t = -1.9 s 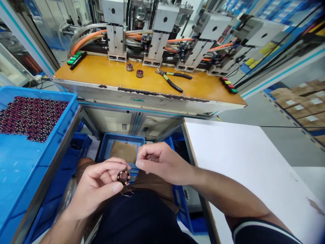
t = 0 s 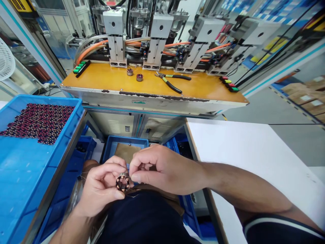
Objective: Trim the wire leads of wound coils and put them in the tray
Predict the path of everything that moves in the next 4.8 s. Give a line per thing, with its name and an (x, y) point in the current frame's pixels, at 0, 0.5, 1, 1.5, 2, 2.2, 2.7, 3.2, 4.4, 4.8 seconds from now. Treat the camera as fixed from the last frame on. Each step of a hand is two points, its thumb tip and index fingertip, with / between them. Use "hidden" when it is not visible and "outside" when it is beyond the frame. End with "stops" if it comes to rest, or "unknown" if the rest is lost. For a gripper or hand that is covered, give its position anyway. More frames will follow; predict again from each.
copper-wound ring coil: (123, 182) (120, 185) (120, 185) (122, 175) (122, 178) (124, 179) (119, 177) (112, 164) (126, 157) (123, 162)
left hand: (125, 197)/(124, 173) (117, 202)/(124, 177) (119, 202)/(125, 178) (125, 185)/(126, 169) (108, 196)/(105, 182) (113, 181)/(128, 174) (107, 200)/(107, 174) (115, 183)/(108, 169) (123, 166)/(127, 157) (123, 168)/(113, 162)
right hand: (131, 178)/(131, 184) (139, 183)/(131, 176) (130, 189)/(130, 184) (129, 175)/(129, 176) (132, 174)/(131, 177) (132, 180)/(130, 179) (130, 173)/(126, 177) (125, 163)/(123, 166) (135, 159)/(136, 165) (132, 156)/(135, 164)

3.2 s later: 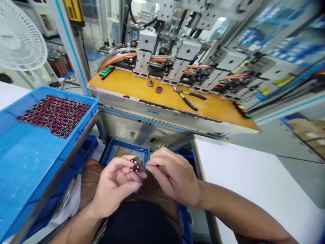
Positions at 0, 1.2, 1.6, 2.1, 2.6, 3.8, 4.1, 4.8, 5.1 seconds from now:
copper-wound ring coil: (136, 165) (151, 161) (147, 165) (142, 163) (152, 154) (141, 161) (148, 168) (132, 159) (124, 154)
green and black cutting pliers: (187, 97) (187, 97) (187, 97) (187, 97) (187, 97) (187, 97) (187, 97) (185, 92) (189, 107)
left hand: (137, 183)/(132, 168) (145, 169)/(150, 160) (143, 170)/(136, 163) (140, 172)/(135, 163) (128, 155)/(126, 147) (141, 169)/(145, 160) (146, 174)/(154, 166) (128, 167)/(135, 163) (123, 161)/(127, 156)
right hand: (149, 166)/(147, 168) (163, 164)/(163, 169) (159, 161)/(161, 168) (149, 177)/(151, 166) (150, 159)/(154, 152) (168, 156)/(167, 158) (162, 173)/(157, 168) (181, 97)/(184, 88) (186, 117)/(186, 104)

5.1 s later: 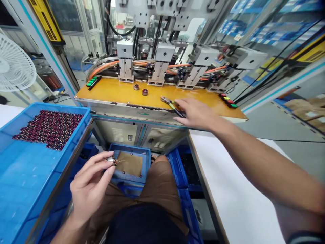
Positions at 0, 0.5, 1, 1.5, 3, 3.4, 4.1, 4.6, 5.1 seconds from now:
copper-wound ring coil: (112, 161) (115, 159) (118, 163) (119, 161) (119, 166) (114, 164) (22, 173) (36, 152) hidden
green and black cutting pliers: (174, 107) (146, 185) (141, 182) (141, 178) (141, 182) (143, 169) (167, 96) (167, 94) (169, 87)
left hand: (112, 168)/(114, 164) (116, 167)/(118, 162) (118, 171)/(120, 165) (119, 169)/(121, 164) (117, 177)/(104, 160) (114, 171)/(105, 156) (31, 170)/(26, 169) (41, 147)/(40, 147) (67, 113)/(54, 102)
right hand: (173, 117)/(172, 105) (151, 208)/(134, 184) (149, 206)/(134, 192) (146, 199)/(143, 195) (149, 203)/(141, 198) (149, 181)/(140, 179) (168, 100)/(170, 94) (167, 97)/(169, 93) (167, 90)/(168, 89)

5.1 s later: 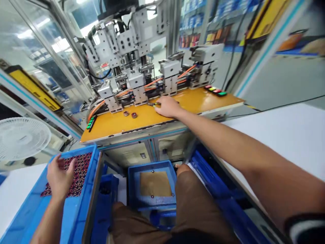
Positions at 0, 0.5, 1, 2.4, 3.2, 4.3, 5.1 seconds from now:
green and black cutting pliers: (155, 105) (152, 106) (154, 108) (159, 113) stops
copper-wound ring coil: (126, 113) (123, 112) (103, 152) (140, 213) (141, 211) (152, 230) (143, 223)
left hand: (79, 161)/(68, 155) (122, 109)/(119, 108) (110, 154)/(98, 146) (142, 224)/(126, 205) (141, 218)/(137, 203) (155, 242)/(154, 220) (143, 233)/(140, 217)
right hand: (156, 108)/(157, 106) (151, 106)/(155, 104) (154, 106)/(152, 106) (143, 220)/(150, 210) (141, 215)/(150, 210) (140, 228)/(145, 225) (145, 212)/(146, 219)

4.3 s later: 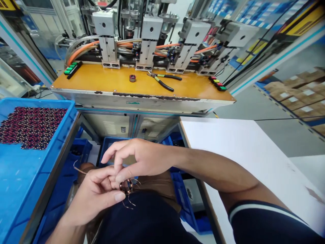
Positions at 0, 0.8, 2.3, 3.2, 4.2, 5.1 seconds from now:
copper-wound ring coil: (126, 185) (116, 178) (114, 176) (118, 173) (116, 183) (112, 185)
left hand: (126, 195)/(130, 177) (116, 187)/(115, 173) (118, 189)/(118, 171) (115, 194)/(107, 190) (105, 183)/(124, 174) (108, 185)/(122, 184)
right hand: (114, 183)/(119, 180) (122, 169)/(122, 175) (119, 173)/(119, 173) (127, 164)/(128, 170) (125, 183)/(125, 187) (120, 181)/(118, 184)

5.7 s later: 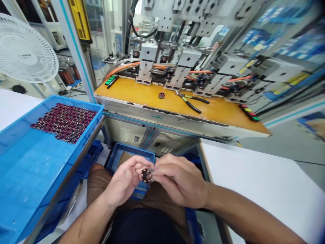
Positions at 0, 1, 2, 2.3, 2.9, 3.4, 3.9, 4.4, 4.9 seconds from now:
green and black cutting pliers: (189, 100) (189, 100) (189, 100) (189, 100) (189, 100) (189, 100) (190, 108) (163, 185) (157, 184)
copper-wound ring coil: (147, 176) (146, 164) (151, 162) (153, 164) (154, 168) (146, 167) (127, 158) (134, 155) (135, 159)
left hand: (131, 173)/(148, 170) (142, 174)/(140, 167) (149, 169)/(153, 157) (149, 171)/(153, 162) (152, 175)/(160, 168) (143, 177)/(152, 174) (126, 165)/(129, 160) (132, 163)/(137, 158) (133, 166)/(138, 161)
right hand: (157, 175)/(155, 179) (153, 171)/(156, 177) (154, 173)/(154, 165) (161, 169)/(160, 172) (174, 189)/(167, 183) (176, 115)/(173, 119) (185, 119)/(189, 110) (166, 203)/(154, 172) (164, 205)/(146, 175)

